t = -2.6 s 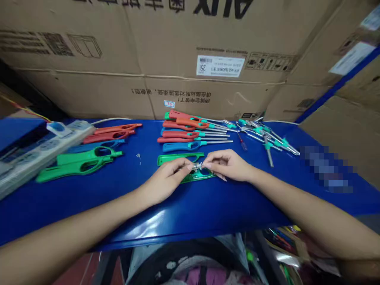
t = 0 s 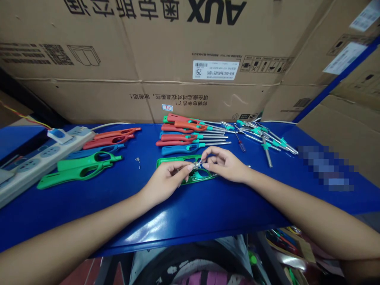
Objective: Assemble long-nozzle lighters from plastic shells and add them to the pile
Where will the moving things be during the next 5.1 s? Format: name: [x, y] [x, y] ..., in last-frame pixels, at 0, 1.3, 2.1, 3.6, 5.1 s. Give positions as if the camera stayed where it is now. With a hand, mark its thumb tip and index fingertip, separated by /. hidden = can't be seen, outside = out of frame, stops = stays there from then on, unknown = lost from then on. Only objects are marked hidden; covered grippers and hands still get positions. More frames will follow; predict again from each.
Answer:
small lighter valve mechanism: [197, 165] [192, 173] [192, 175] [191, 174] hidden
left hand: [197, 167]/[196, 175] [189, 178]/[187, 175] [187, 182]/[192, 179] [186, 179]/[191, 179] [196, 189]/[205, 178]
right hand: [202, 166]/[203, 162] [205, 155]/[202, 152] [204, 172]/[197, 172] [207, 178]/[207, 174] [213, 173]/[211, 177]

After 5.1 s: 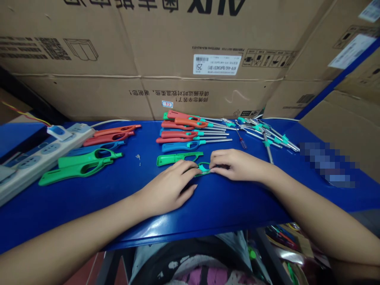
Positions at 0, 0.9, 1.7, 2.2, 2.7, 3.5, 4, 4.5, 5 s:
green shell cover half: [179, 158] [179, 158] [180, 157] [179, 159] [182, 152] [194, 168] stops
left hand: [196, 186]/[205, 175] [194, 180]/[203, 175] [173, 160]/[171, 162] [166, 166]/[173, 158] [175, 160]/[180, 155] [190, 176]/[194, 166] [188, 178]/[191, 170] [184, 178]/[188, 171] [184, 180]/[187, 173]
right hand: [213, 170]/[211, 174] [210, 172]/[207, 173] [211, 160]/[203, 154] [211, 162]/[202, 157] [210, 162]/[198, 147] [208, 176]/[208, 165] [206, 178]/[201, 165] stops

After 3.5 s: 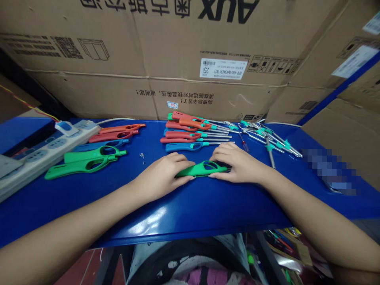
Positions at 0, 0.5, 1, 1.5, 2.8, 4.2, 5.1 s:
green lighter body with long metal nozzle: [196, 173] [196, 173] [195, 172] [195, 173] [195, 161] [187, 154] [194, 165]
green shell cover half: [197, 169] [196, 170] [196, 169] [195, 170] [195, 160] [187, 153] [194, 164]
left hand: [193, 177]/[198, 167] [191, 178]/[194, 171] [187, 178]/[191, 171] [187, 180]/[190, 173] [190, 168]/[192, 157] [182, 159]/[183, 155] [191, 171]/[192, 168]
right hand: [211, 177]/[210, 166] [209, 179]/[204, 166] [209, 177]/[204, 166] [209, 178]/[204, 166] [219, 162]/[209, 157] [227, 147]/[224, 144] [213, 163]/[210, 161]

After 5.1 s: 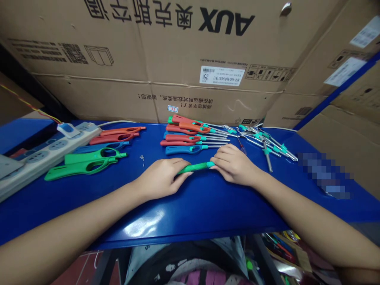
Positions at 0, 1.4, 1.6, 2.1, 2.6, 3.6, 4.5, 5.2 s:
green lighter body with long metal nozzle: [194, 168] [199, 175] [201, 177] [200, 185] [200, 180] [206, 182] stops
green shell cover half: [194, 167] [199, 174] [201, 176] [200, 184] [200, 179] [206, 182] stops
small red-handled screwdriver: [240, 146] hidden [246, 134] [162, 162] [192, 149] [211, 143] [215, 146] [216, 148]
left hand: [190, 173]/[191, 171] [185, 180]/[190, 173] [185, 183]/[190, 178] [189, 194]/[189, 190] [195, 189]/[199, 179] [199, 193]/[204, 181] [193, 165]/[192, 165] [194, 169]/[194, 169]
right hand: [212, 166]/[209, 164] [251, 141]/[255, 145] [236, 132]/[238, 133] [165, 161]/[169, 162] [194, 143]/[195, 144] [202, 141]/[202, 143] [221, 132]/[218, 139] [221, 135]/[219, 143]

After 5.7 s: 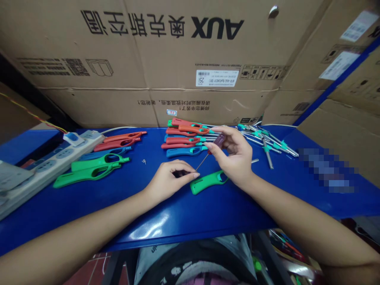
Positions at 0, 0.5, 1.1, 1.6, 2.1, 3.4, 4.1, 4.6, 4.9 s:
small red-handled screwdriver: [214, 147] [202, 160] [201, 165] [202, 168] [198, 169] stops
left hand: [199, 175]/[199, 175] [202, 195]/[204, 172] [199, 193]/[201, 181] [199, 193]/[199, 188] [199, 194]/[201, 184] stops
right hand: [207, 144]/[211, 133] [200, 162]/[192, 145] [195, 170]/[187, 156] [195, 171]/[187, 161] [199, 165]/[183, 156] [194, 173]/[194, 167] [197, 173]/[187, 167] [196, 173]/[185, 164] [195, 172]/[190, 168]

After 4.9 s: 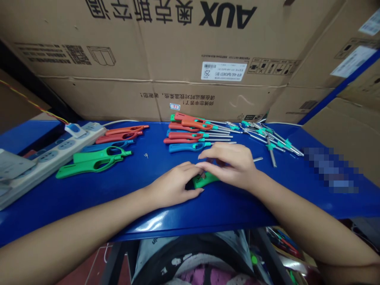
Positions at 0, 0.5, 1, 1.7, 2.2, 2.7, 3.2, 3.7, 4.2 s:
green lighter body with long metal nozzle: [205, 180] [206, 180] [206, 180] [204, 181] [208, 178] [203, 165] [193, 111] [189, 114] [189, 116]
green shell cover half: [205, 179] [206, 179] [206, 180] [204, 180] [208, 177] [203, 164] [193, 110] [189, 113] [189, 115]
small red-handled screwdriver: [203, 166] [201, 167] [201, 165] [202, 169] [202, 165] [251, 123] [257, 124] hidden hidden
left hand: [201, 190]/[204, 178] [202, 190]/[204, 180] [202, 190]/[204, 180] [202, 187]/[207, 178] [203, 188]/[205, 179] [191, 171]/[201, 157] [177, 113]/[184, 105] [177, 115]/[179, 108] [132, 132]/[130, 128]
right hand: [200, 167]/[195, 162] [202, 163]/[186, 155] [203, 162]/[184, 155] [199, 171]/[192, 170] [201, 166]/[193, 168] [232, 124]/[227, 121] [249, 124]/[245, 125] [247, 138]/[244, 133] [239, 139]/[241, 133]

